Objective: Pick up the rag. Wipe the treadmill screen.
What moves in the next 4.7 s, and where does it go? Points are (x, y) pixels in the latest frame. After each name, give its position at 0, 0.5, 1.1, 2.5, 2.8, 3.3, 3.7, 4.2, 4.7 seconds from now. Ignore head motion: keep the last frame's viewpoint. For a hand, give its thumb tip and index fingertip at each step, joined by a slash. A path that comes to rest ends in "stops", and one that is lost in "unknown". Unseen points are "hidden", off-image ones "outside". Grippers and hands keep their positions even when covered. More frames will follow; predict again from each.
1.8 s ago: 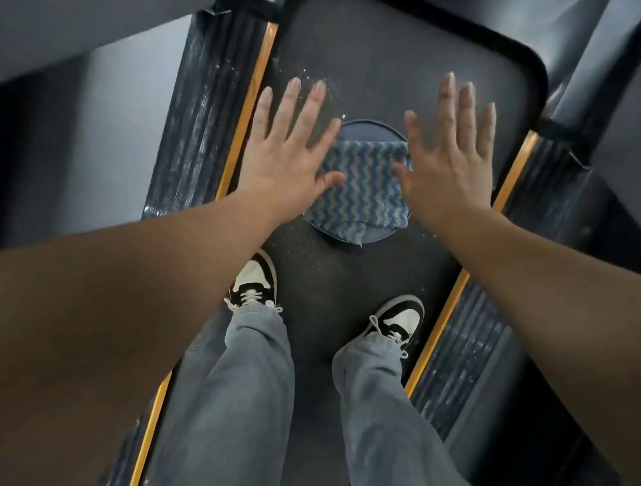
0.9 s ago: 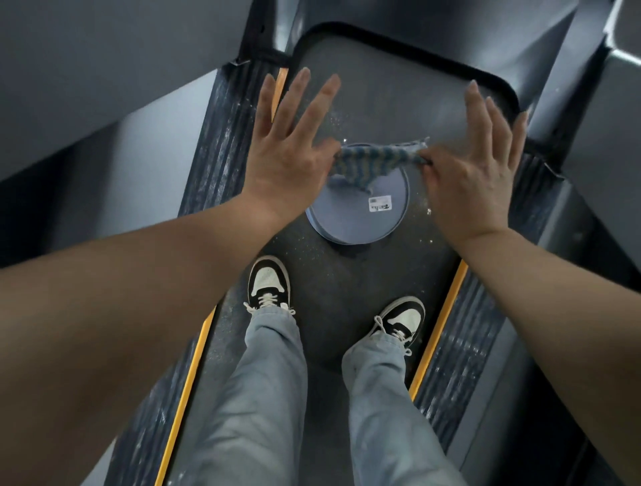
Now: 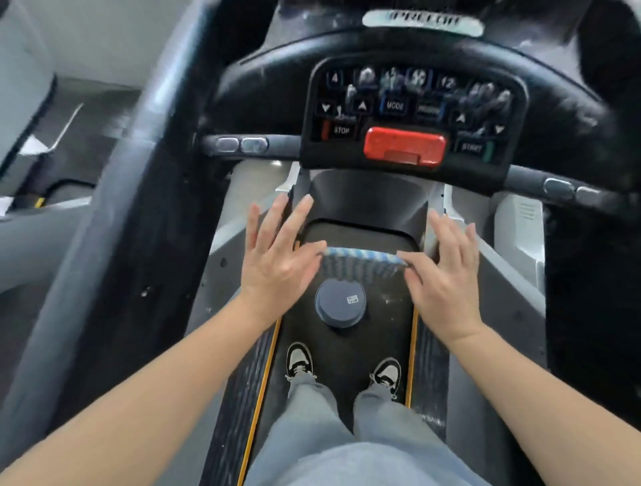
blue and white zigzag rag: (363, 264) (406, 115) hidden outside outside outside outside outside outside
left hand: (317, 240)/(316, 246) (311, 92)/(311, 85) unknown
right hand: (411, 259)/(407, 256) (508, 122)/(511, 105) unknown

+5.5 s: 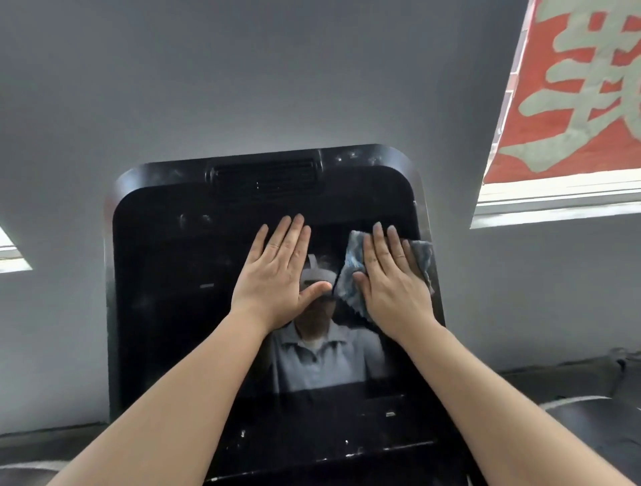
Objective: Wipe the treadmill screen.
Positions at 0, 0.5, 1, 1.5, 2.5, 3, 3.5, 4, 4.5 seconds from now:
blue and white zigzag rag: (386, 275) (399, 348) (387, 294) (399, 379) (351, 348) (330, 280) (341, 366) (302, 260) (282, 272)
left hand: (329, 280)/(301, 225) (328, 280)/(301, 226) (328, 280)/(301, 226) (327, 278)/(301, 225) (212, 325)/(195, 275) (211, 328)/(195, 278) (211, 329)/(195, 277) (210, 326)/(196, 278) (200, 317)/(196, 278)
right hand: (360, 269)/(372, 236) (371, 346)/(384, 307) (361, 285)/(377, 251) (370, 379)/(382, 335) (320, 353)/(332, 310) (302, 282)/(317, 245) (311, 367)/(323, 323) (270, 262)/(287, 224) (252, 277)/(267, 239)

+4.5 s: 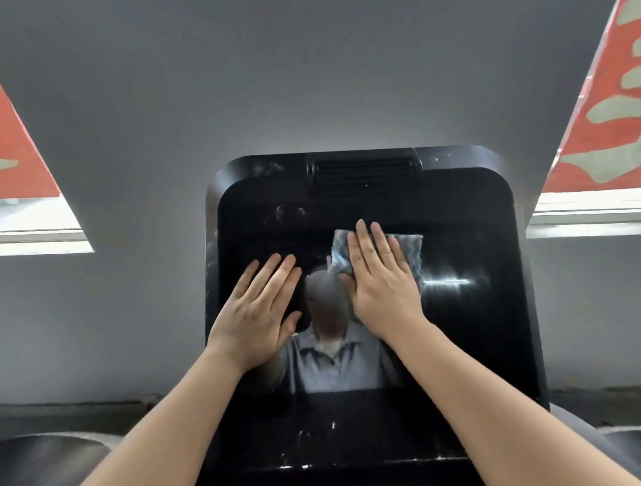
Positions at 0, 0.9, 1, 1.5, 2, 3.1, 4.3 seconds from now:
blue and white zigzag rag: (376, 269) (385, 383) (389, 410) (382, 393) (353, 295) (324, 315) (331, 398)
left hand: (295, 307)/(290, 268) (290, 303)/(291, 267) (290, 302)/(291, 265) (290, 303)/(290, 265) (283, 291)/(268, 253) (252, 287)/(227, 250) (248, 285)/(226, 251)
right hand: (346, 272)/(360, 235) (356, 385)/(367, 344) (361, 415)/(370, 371) (353, 398)/(365, 353) (325, 296)/(337, 258) (300, 329)/(301, 288) (307, 409)/(309, 366)

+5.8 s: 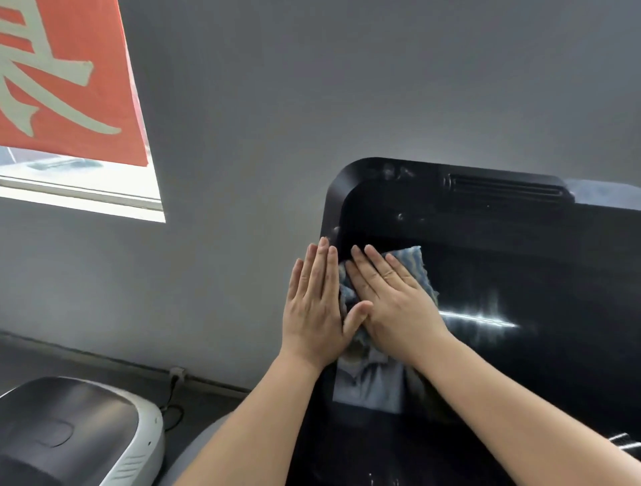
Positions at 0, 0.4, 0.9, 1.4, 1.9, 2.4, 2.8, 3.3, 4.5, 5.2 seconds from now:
blue and white zigzag rag: (386, 294) (384, 292) (375, 387) (375, 394) (366, 410) (378, 451) (389, 464) (435, 483) outside outside
left hand: (366, 296)/(327, 250) (374, 361)/(321, 294) (339, 437)/(297, 356) (324, 465)/(290, 376) (344, 375)/(326, 320) (384, 335)/(370, 282) (387, 334)/(371, 283) (389, 332)/(371, 283) (385, 335)/(367, 284) (441, 372)/(423, 317)
right hand: (358, 299)/(355, 259) (350, 295)/(356, 252) (348, 408)/(341, 352) (346, 411)/(343, 358) (334, 412)/(347, 361) (351, 457)/(358, 404) (350, 462)/(370, 411) (405, 474)/(427, 427) outside/(620, 461) outside/(632, 465)

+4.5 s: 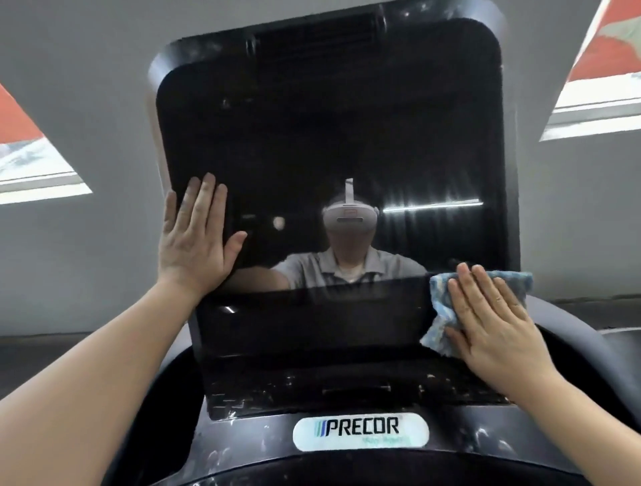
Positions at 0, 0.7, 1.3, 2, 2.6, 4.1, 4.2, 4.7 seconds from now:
blue and white zigzag rag: (476, 312) (477, 311) (481, 242) (487, 222) (485, 127) (478, 94) (476, 73) (414, 26)
left hand: (239, 228)/(213, 186) (286, 245)/(264, 201) (401, 286)/(395, 238) (403, 287)/(396, 238) (386, 257)/(393, 230) (386, 176)/(367, 115) (351, 72)/(320, 3) (334, 49)/(314, 4)
right hand: (449, 317)/(459, 275) (445, 313)/(472, 276) (473, 235)/(505, 202) (477, 217)/(518, 180) (484, 116)/(521, 78) (483, 82)/(518, 39) (482, 57)/(514, 10) outside

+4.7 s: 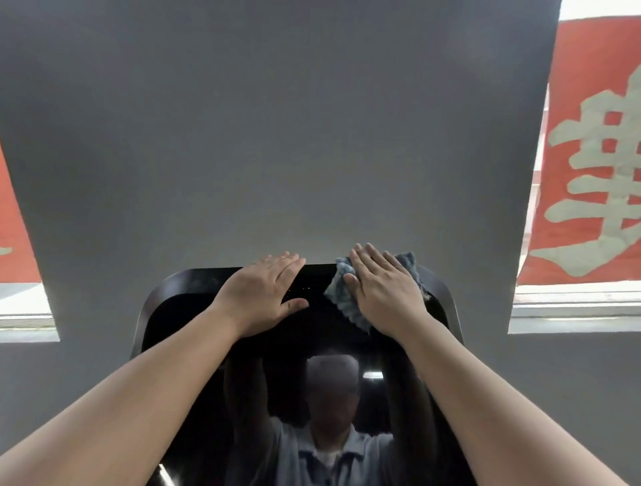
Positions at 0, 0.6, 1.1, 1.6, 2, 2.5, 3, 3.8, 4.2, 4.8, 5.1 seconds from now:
blue and white zigzag rag: (373, 289) (392, 284) (340, 289) (287, 293) (336, 287) (308, 293) (300, 294) (231, 296) (209, 290) (204, 292) (174, 302)
left hand: (308, 301)/(297, 259) (311, 304)/(296, 259) (318, 318)/(292, 245) (237, 332)/(217, 289) (231, 344)/(207, 278) (231, 337)/(197, 275) (350, 320)/(337, 256) (239, 304)/(230, 268) (249, 300)/(234, 259) (246, 303)/(235, 262) (191, 312)/(175, 278)
right hand: (347, 270)/(353, 246) (381, 268)/(386, 247) (310, 269)/(313, 262) (258, 280)/(272, 261) (322, 273)/(338, 264) (269, 294)/(300, 255) (353, 289)/(371, 256) (279, 290)/(301, 251) (276, 296)/(299, 253) (276, 298)/(297, 256) (271, 301)/(295, 257)

